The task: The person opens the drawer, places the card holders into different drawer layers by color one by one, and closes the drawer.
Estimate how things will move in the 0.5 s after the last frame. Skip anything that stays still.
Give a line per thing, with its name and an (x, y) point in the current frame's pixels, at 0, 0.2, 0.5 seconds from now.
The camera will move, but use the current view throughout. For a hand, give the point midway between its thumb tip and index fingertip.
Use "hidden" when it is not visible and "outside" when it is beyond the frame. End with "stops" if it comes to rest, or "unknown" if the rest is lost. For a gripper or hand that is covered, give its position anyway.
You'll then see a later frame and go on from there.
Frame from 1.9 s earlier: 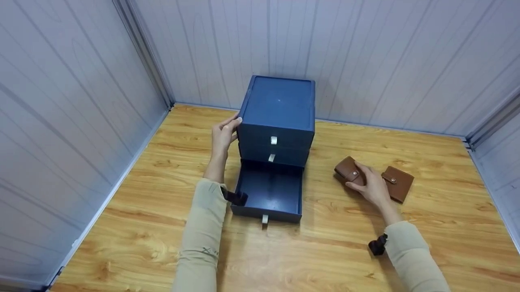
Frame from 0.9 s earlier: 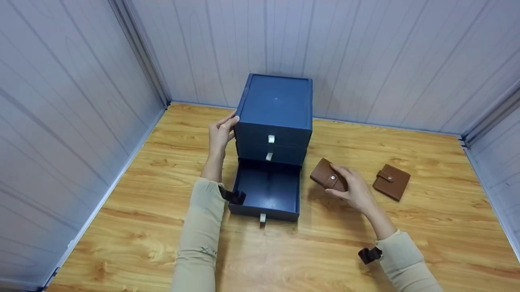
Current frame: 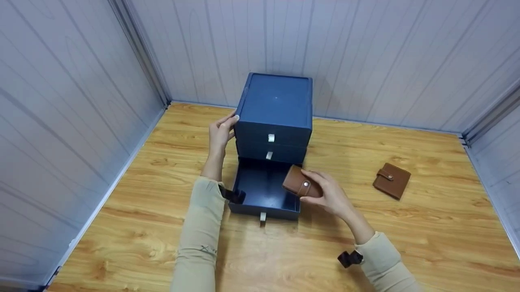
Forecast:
brown leather card holder: (303, 183) (296, 183) (287, 183)
right hand: (298, 183) (291, 183) (281, 182)

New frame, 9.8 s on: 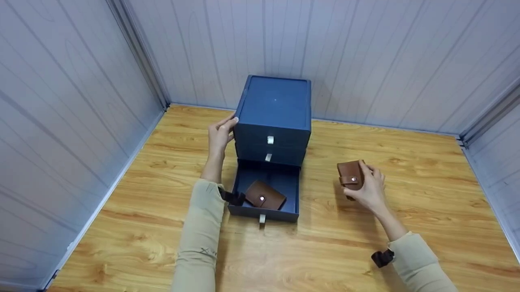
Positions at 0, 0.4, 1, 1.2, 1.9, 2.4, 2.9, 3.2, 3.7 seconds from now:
brown leather card holder: hidden (339, 182) (318, 186) (311, 187) (287, 189) (276, 188) (270, 186) (274, 185) (274, 184)

